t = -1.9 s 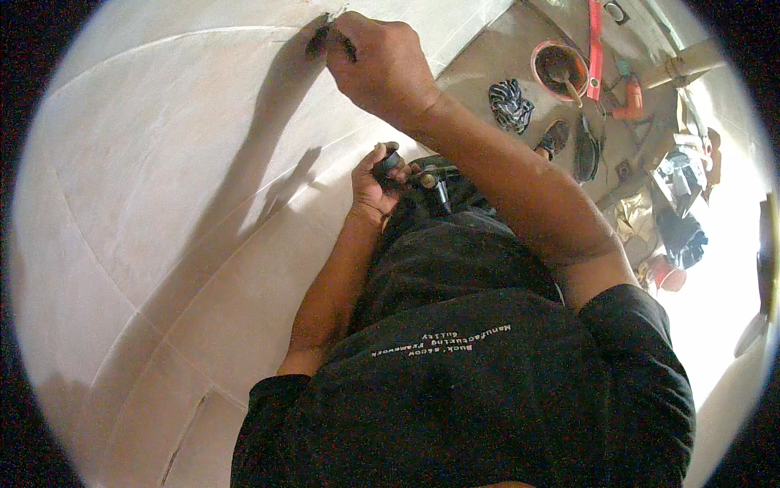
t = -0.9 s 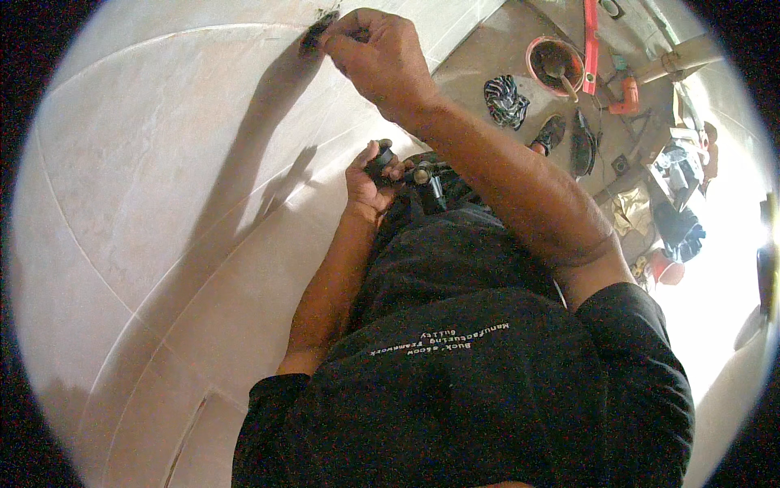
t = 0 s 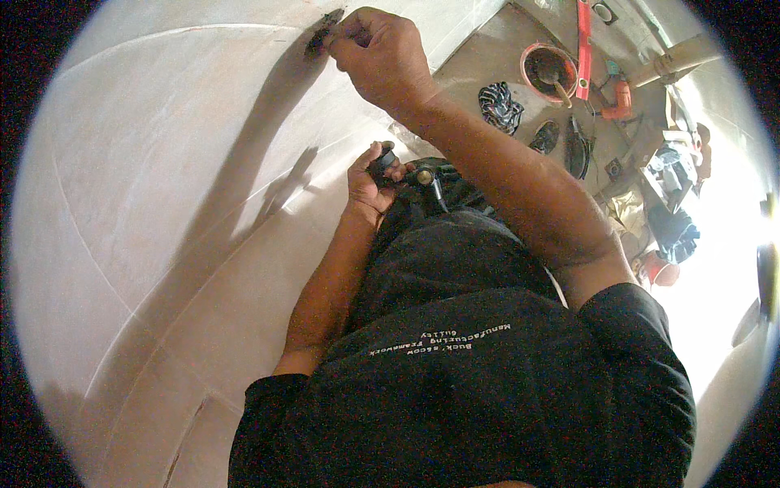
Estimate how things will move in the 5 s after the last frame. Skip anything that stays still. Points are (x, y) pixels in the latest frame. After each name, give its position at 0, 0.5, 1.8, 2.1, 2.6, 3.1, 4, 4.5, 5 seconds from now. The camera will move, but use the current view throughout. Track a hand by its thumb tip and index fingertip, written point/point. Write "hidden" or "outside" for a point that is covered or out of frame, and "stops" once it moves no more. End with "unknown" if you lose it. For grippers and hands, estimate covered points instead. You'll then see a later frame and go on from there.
black shower mixer faucet: (423, 183) (421, 184) (424, 182) (428, 184) (429, 184) (444, 193) (531, 137) (504, 60) (443, 35)
left hand: (374, 141)/(390, 147) (372, 142)/(388, 147) (375, 141)/(389, 146) (378, 141)/(392, 146) (381, 141)/(396, 148) (402, 152)/(413, 158) (429, 116)/(466, 114) (374, 84)/(404, 51) (332, 70)/(360, 45)
right hand: (329, 40)/(337, 45) (327, 49)/(334, 46) (335, 34)/(347, 35) (328, 42)/(334, 46) (333, 50)/(340, 54) (330, 56)/(334, 57) (567, 127)/(539, 113) (511, 58)/(500, 32) (455, 4)/(449, 12)

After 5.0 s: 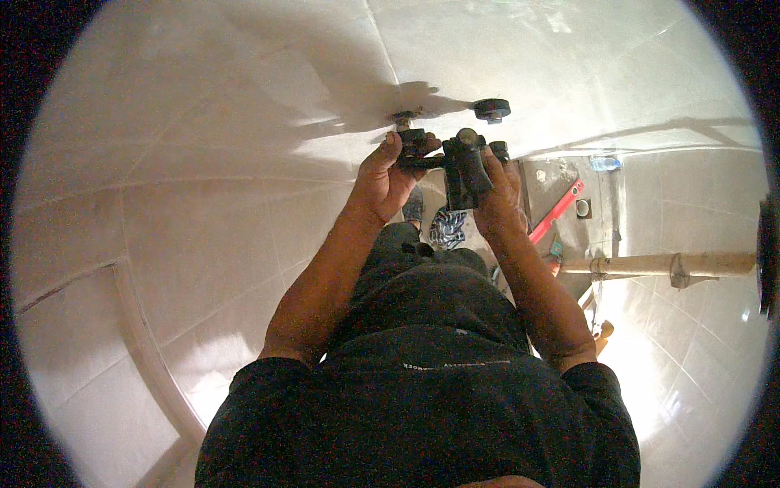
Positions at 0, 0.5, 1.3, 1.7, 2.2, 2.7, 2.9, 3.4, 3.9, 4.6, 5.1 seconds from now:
black shower mixer faucet: (461, 165) (464, 159) (456, 152) (457, 155) (458, 157) (462, 157) (469, 158) (481, 156) (481, 156) (454, 153) (454, 160)
left hand: (391, 134)/(414, 131) (388, 128)/(415, 125) (407, 135)/(414, 128) (407, 136)/(413, 129) (410, 133)/(415, 129) (381, 162)/(375, 153) (372, 154)/(365, 142) (356, 142)/(343, 137) (362, 131)/(346, 129) (413, 133)/(422, 145) (414, 136)/(421, 150)
right hand: (483, 153)/(475, 153) (479, 147)/(471, 139) (494, 133)/(484, 134) (500, 132)/(496, 131) (480, 138)/(469, 145) (481, 140)/(474, 137) (481, 142)/(478, 139) (482, 145)/(480, 137) (479, 146)/(482, 137) (483, 135)/(477, 138) (497, 129)/(494, 131)

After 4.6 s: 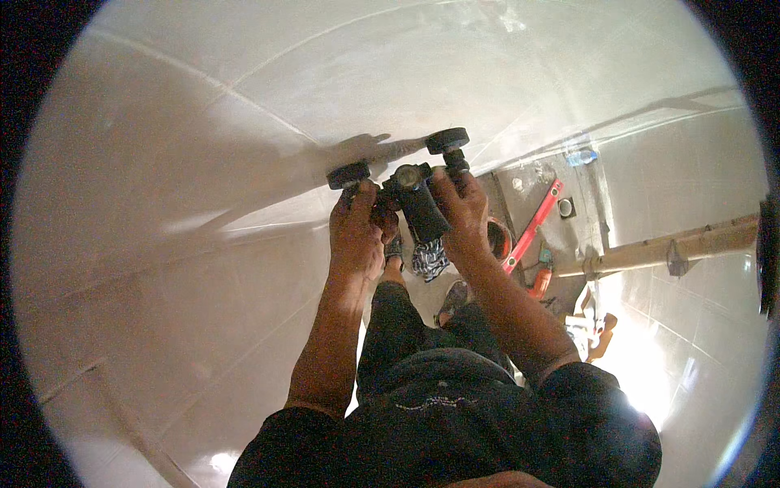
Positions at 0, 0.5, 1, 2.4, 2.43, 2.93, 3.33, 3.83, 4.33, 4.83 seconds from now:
right hand: (442, 170)/(438, 171) (457, 159)/(455, 160) (454, 158)/(456, 158) (453, 154)/(455, 155) (452, 157)/(457, 156) (452, 155)/(457, 157) stops

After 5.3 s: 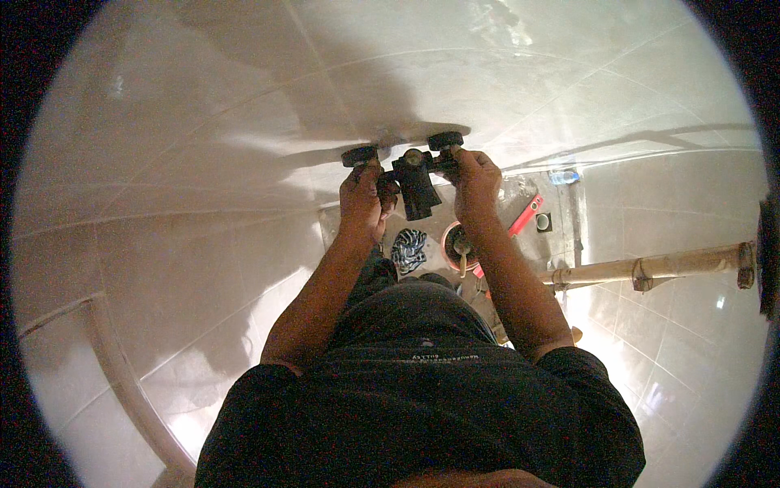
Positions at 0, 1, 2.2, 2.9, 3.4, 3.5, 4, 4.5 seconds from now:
black shower mixer faucet: (414, 176) (411, 176) (410, 190) (429, 227) (412, 215) (409, 215) (377, 249) (327, 246)
left hand: (377, 164)/(380, 173) (371, 178)/(379, 175) (346, 162)/(374, 171) (391, 201)/(404, 192) (397, 199)/(400, 197) (392, 201)/(394, 197) (362, 231)/(364, 230) (319, 220)/(317, 219)
right hand: (458, 147)/(450, 152) (453, 153)/(451, 154) (453, 163)/(451, 166) (463, 224)/(461, 216) (439, 210)/(440, 204) (434, 207)/(435, 201) (399, 239)/(396, 235) (426, 244)/(430, 244)

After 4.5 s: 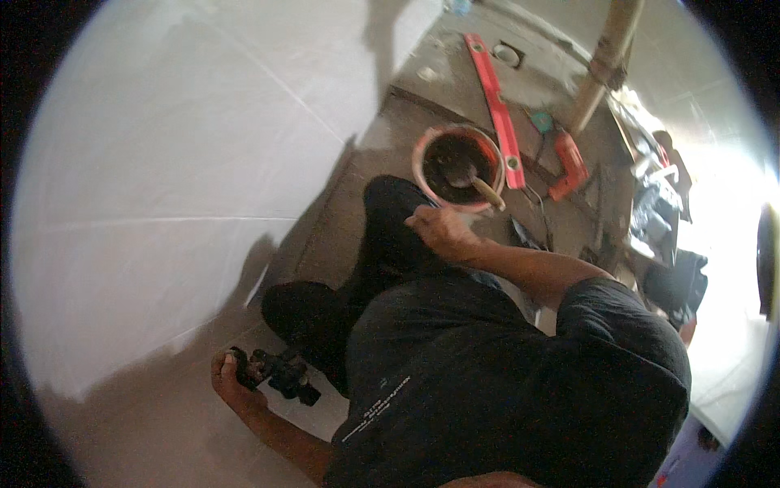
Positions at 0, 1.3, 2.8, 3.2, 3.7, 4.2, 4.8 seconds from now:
black shower mixer faucet: (280, 372) (269, 356) (272, 411) (271, 449) (286, 448) (298, 425) (315, 387)
left hand: (230, 355)/(234, 352) (232, 315)/(241, 322) (227, 406)/(234, 404) (232, 418)/(242, 411) (237, 423)/(244, 414) (262, 402)/(265, 397) (285, 365)/(288, 364)
right hand: (415, 226)/(420, 220) (513, 259)/(518, 250) (389, 211)/(379, 203) (369, 209)/(364, 203) unknown

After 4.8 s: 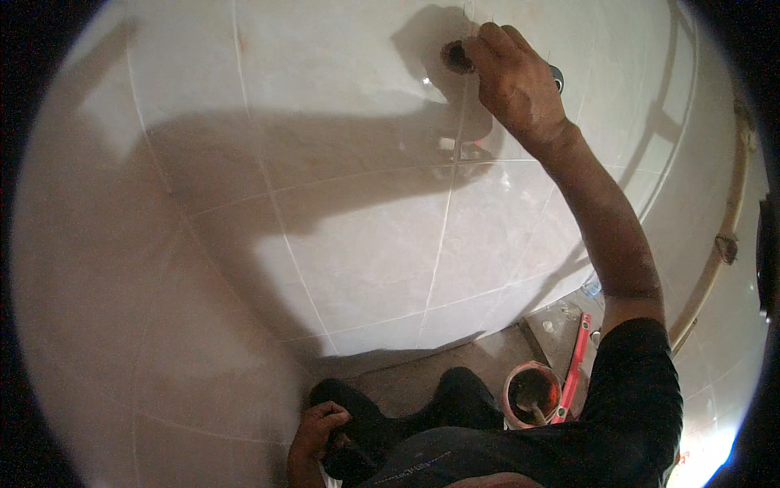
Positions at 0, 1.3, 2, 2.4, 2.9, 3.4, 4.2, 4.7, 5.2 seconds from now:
small thin scraping tool: (467, 54) (469, 36) (460, 46) (464, 46) (463, 39) (467, 52) (468, 51) (470, 57) hidden
left hand: (345, 415)/(345, 417) (339, 407)/(339, 410) (342, 407)/(342, 409) (340, 405)/(343, 408) (337, 399)/(339, 404) (342, 404)/(344, 408) (344, 402)/(345, 406) (348, 399)/(348, 402) (351, 401)/(353, 404)
right hand: (479, 57)/(467, 45) (477, 35)/(481, 35) (469, 47)/(472, 45) (474, 43)/(475, 45) (470, 38)/(474, 38) (474, 49)/(477, 49) (479, 49)/(485, 55) (473, 59)/(481, 61) (472, 58)/(480, 61)

